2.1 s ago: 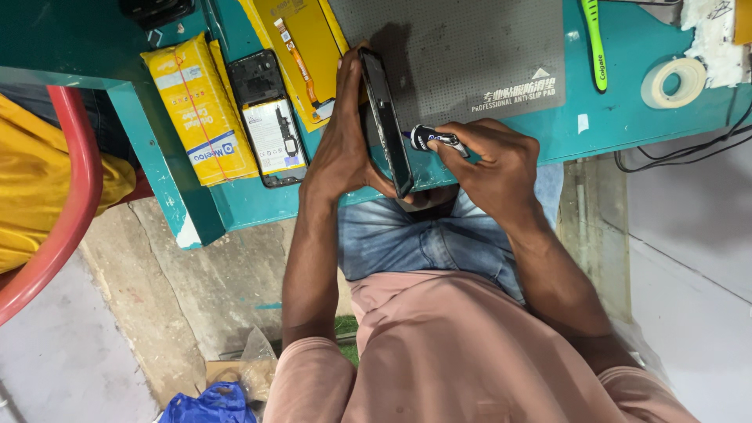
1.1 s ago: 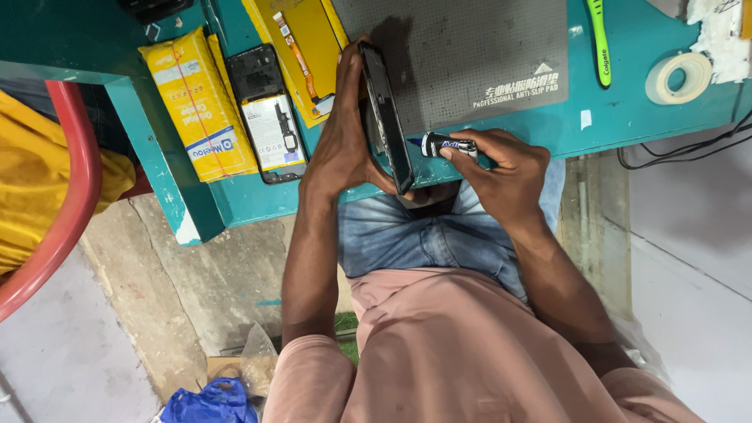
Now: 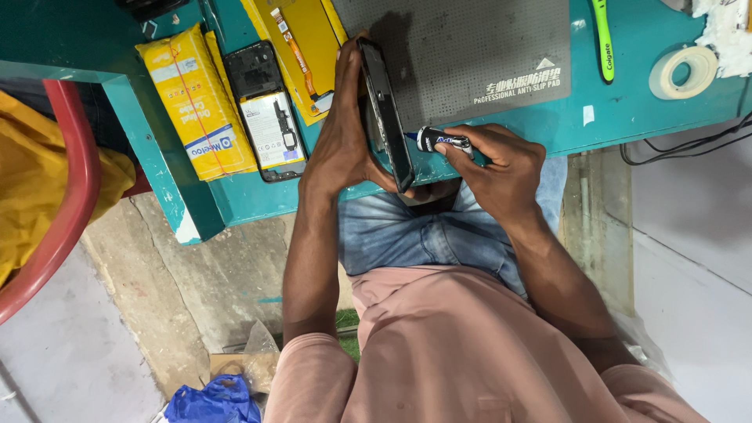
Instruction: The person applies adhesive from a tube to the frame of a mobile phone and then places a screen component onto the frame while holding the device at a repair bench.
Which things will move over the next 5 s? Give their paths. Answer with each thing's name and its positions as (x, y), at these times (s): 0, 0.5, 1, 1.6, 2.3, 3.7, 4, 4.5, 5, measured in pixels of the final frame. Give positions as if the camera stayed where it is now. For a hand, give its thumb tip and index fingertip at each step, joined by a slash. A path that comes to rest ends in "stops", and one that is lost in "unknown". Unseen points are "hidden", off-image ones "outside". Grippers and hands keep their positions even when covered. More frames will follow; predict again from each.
black and grey phone frame: (385, 114) (386, 114) (385, 114) (385, 113) (384, 113) (384, 113) (383, 114) (384, 114) (361, 138)
adhesive tube with blue nozzle: (445, 141) (447, 144) (447, 146) (448, 151) (447, 157) (455, 178) (456, 180) (458, 183) (507, 216)
left hand: (405, 199)/(352, 57) (406, 198)/(350, 57) (405, 197)/(351, 57) (406, 193)/(349, 55) (404, 196)/(350, 54) (403, 198)/(351, 54) (405, 195)/(351, 55) (403, 200)/(353, 58) (358, 177)/(269, 108)
right hand: (442, 145)/(449, 125) (442, 147)/(450, 128) (442, 149)/(449, 130) (441, 154)/(449, 135) (443, 160)/(450, 142) (446, 177)/(454, 158) (449, 181)/(454, 162) (459, 182)/(464, 163) (519, 215)/(510, 191)

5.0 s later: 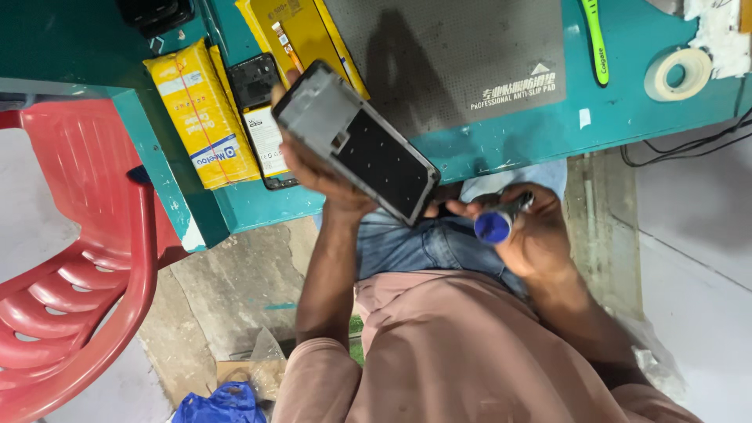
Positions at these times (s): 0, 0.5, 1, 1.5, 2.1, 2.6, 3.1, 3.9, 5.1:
black and grey phone frame: (356, 143) (359, 186) (369, 191) (369, 195) (365, 208) (370, 204) (364, 205) (364, 206) (360, 148)
adhesive tube with blue nozzle: (503, 219) (465, 233) (463, 213) (462, 203) (449, 202) (450, 196) (455, 201) (460, 203) (430, 104)
left hand: (353, 181)/(266, 116) (301, 248)/(266, 183) (355, 282)/(277, 217) (375, 266)/(276, 249) (339, 247)/(305, 139) (307, 220)/(337, 150) (384, 271)/(320, 166) (388, 269)/(325, 163) (393, 186)/(331, 115)
right hand: (515, 218)/(506, 194) (470, 238)/(466, 210) (459, 214)/(458, 184) (459, 207)/(457, 176) (447, 204)/(443, 175) (449, 199)/(444, 168) (455, 201)/(448, 178) (472, 205)/(461, 184) (428, 109)/(437, 86)

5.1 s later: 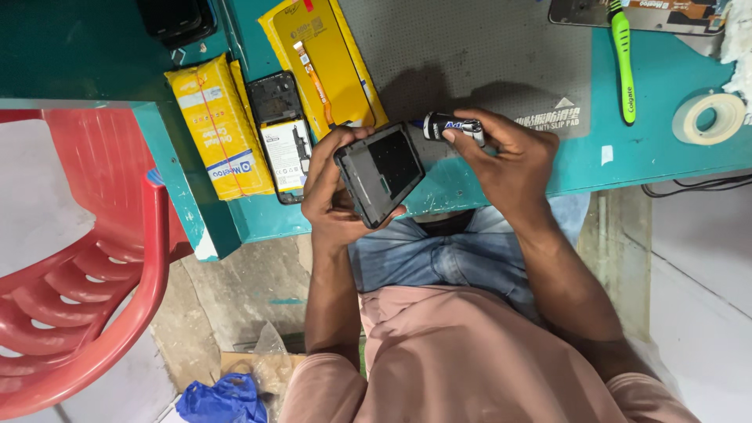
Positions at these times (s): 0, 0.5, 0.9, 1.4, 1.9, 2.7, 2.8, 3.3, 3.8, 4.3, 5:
adhesive tube with blue nozzle: (452, 128) (452, 132) (451, 132) (451, 132) (451, 134) (452, 136) (452, 137) (456, 140) (455, 143) (456, 145) (690, 151)
right hand: (450, 133)/(462, 110) (446, 135)/(455, 113) (443, 136)/(452, 113) (442, 137)/(451, 114) (443, 138)/(451, 116) (443, 140)/(452, 118) (444, 141)/(453, 119) (446, 145)/(455, 123) (447, 146)/(456, 124) (448, 149)/(454, 128) (680, 148)/(685, 119)

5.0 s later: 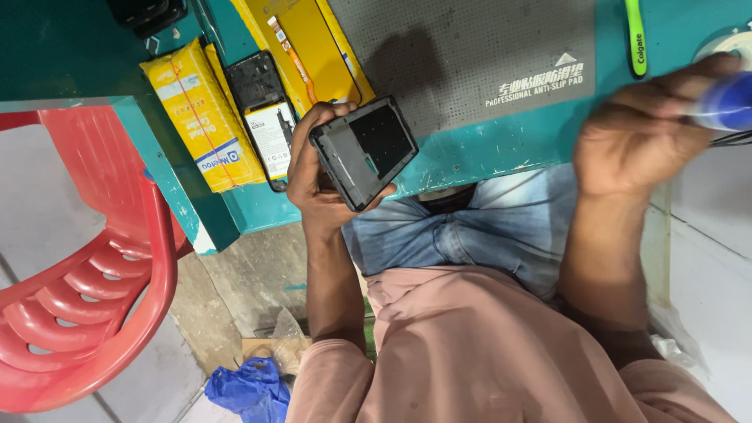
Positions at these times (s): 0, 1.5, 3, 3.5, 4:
black and grey phone frame: (364, 153) (359, 112) stops
adhesive tube with blue nozzle: (719, 106) (465, 118) (458, 115) stops
left hand: (401, 188)/(332, 114) (390, 157)/(331, 70) (396, 158)/(329, 73) stops
right hand: (707, 103)/(714, 67) (460, 124)/(473, 97) (455, 126)/(466, 96) stops

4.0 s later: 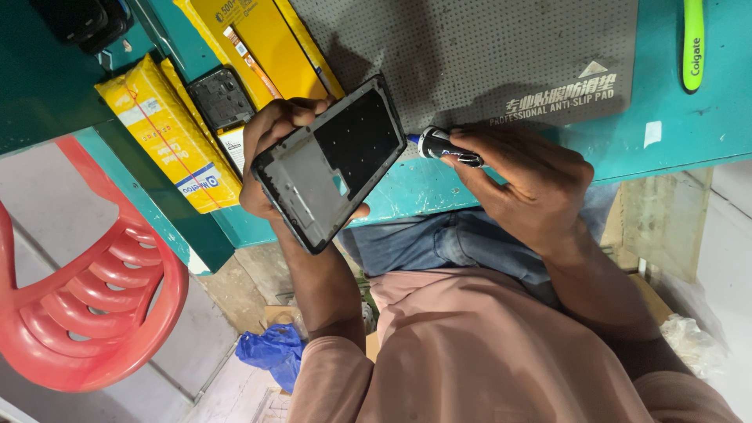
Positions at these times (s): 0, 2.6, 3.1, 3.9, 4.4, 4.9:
black and grey phone frame: (330, 162) (248, 363) (260, 346) (334, 219) (364, 203) (371, 205)
adhesive tube with blue nozzle: (449, 148) hidden hidden outside (658, 128) (640, 122)
left hand: (376, 206)/(284, 123) (244, 402)/(149, 361) (304, 392)/(163, 337) (352, 260)/(278, 177) (389, 242)/(304, 151) (400, 241)/(318, 160)

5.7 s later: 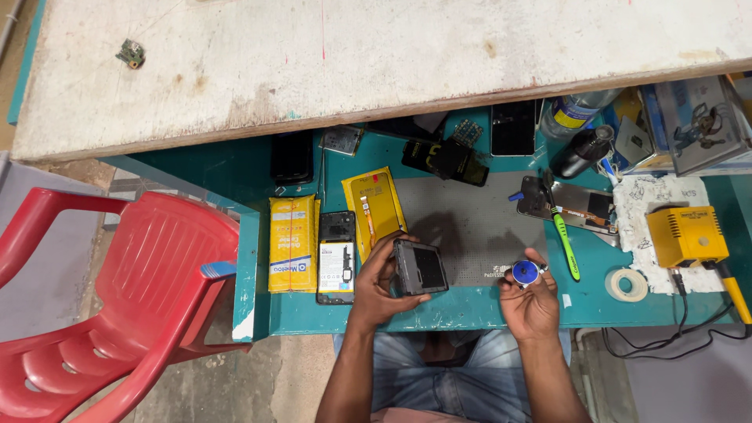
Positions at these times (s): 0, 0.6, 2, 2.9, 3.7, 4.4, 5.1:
black and grey phone frame: (421, 268) (419, 266) (405, 252) (412, 273) (409, 305) (417, 313) (428, 310)
adhesive tube with blue nozzle: (524, 274) (522, 334) (341, 329) (510, 248) (507, 254) stops
left hand: (430, 300)/(405, 235) (427, 301)/(407, 238) (407, 295)/(392, 238) (419, 305)/(398, 242) (374, 324)/(407, 252) (383, 335)/(425, 261) (403, 334)/(434, 261)
right hand: (536, 273)/(529, 248) (539, 321)/(520, 209) (355, 338)/(340, 281) (509, 251)/(518, 231) (508, 258)/(517, 244) stops

